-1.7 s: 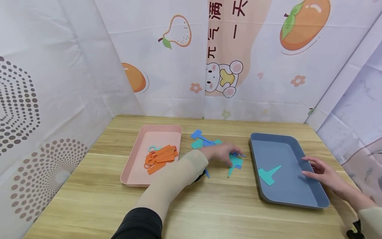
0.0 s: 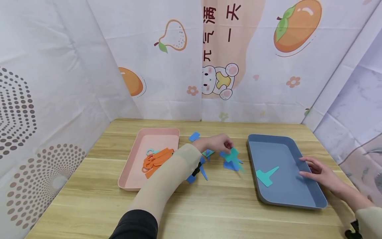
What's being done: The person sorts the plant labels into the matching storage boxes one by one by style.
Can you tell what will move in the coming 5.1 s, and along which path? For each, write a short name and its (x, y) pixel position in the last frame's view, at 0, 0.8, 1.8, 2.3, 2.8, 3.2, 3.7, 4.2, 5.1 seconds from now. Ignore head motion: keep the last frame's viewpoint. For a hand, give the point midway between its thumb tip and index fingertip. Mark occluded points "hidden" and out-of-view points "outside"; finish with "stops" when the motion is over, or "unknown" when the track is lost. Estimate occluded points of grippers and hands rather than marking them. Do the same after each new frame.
teal T-shaped plant label: (232, 158) (266, 154) (272, 178) stops
left hand: (231, 154) (268, 149) (274, 171) (275, 170) (259, 160) (240, 155) (232, 163) stops

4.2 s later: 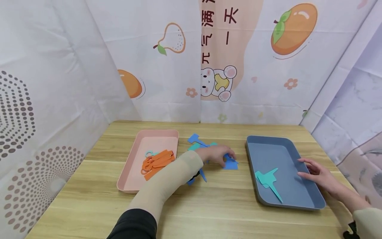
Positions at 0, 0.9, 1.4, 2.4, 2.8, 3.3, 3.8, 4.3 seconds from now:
blue T-shaped plant label: (231, 164) (231, 162) (231, 162) (245, 151) (264, 154) (277, 170) (274, 178) (271, 182)
left hand: (230, 165) (231, 166) (232, 166) (247, 147) (265, 151) (278, 166) (276, 174) (269, 166)

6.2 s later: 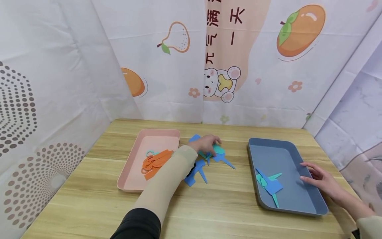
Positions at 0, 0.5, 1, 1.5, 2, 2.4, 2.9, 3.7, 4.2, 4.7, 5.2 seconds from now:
teal T-shaped plant label: (218, 150) (218, 152) (219, 152) (223, 154) (236, 148) (256, 154) (277, 175) (269, 187) stops
left hand: (219, 151) (218, 151) (222, 154) (225, 153) (237, 145) (259, 150) (281, 172) (261, 166) (229, 155) (219, 159) (219, 161)

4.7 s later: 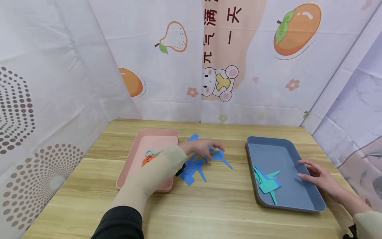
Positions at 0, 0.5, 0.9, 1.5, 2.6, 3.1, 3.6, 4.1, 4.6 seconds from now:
blue T-shaped plant label: (219, 156) (221, 157) (223, 157) (223, 160) (224, 158) (233, 148) (257, 155) (268, 174) (264, 179)
left hand: (218, 157) (218, 160) (223, 158) (223, 162) (224, 158) (234, 147) (255, 153) (270, 172) (270, 173)

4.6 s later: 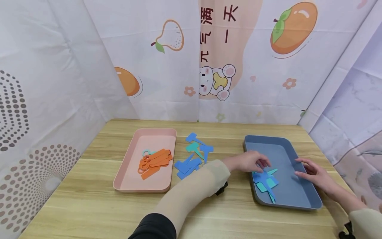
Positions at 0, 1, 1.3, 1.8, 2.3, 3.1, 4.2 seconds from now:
blue T-shaped plant label: (207, 150) (207, 150) (207, 150) (207, 150) (210, 152) (214, 155) (221, 148)
left hand: (268, 172) (217, 145) (206, 143) (208, 146) (210, 152) (212, 157) (220, 144)

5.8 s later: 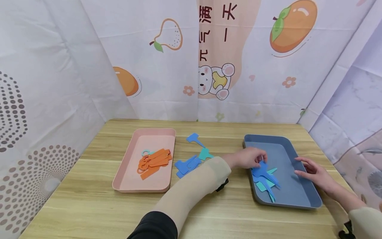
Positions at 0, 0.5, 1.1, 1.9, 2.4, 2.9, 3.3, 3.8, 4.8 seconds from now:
teal T-shaped plant label: (205, 155) (205, 155) (205, 155) (205, 155) (207, 154) (207, 155) (205, 156) (212, 151) (259, 162)
left hand: (264, 167) (261, 164) (237, 150) (205, 150) (206, 155) (207, 157) (206, 156) (214, 148) (260, 158)

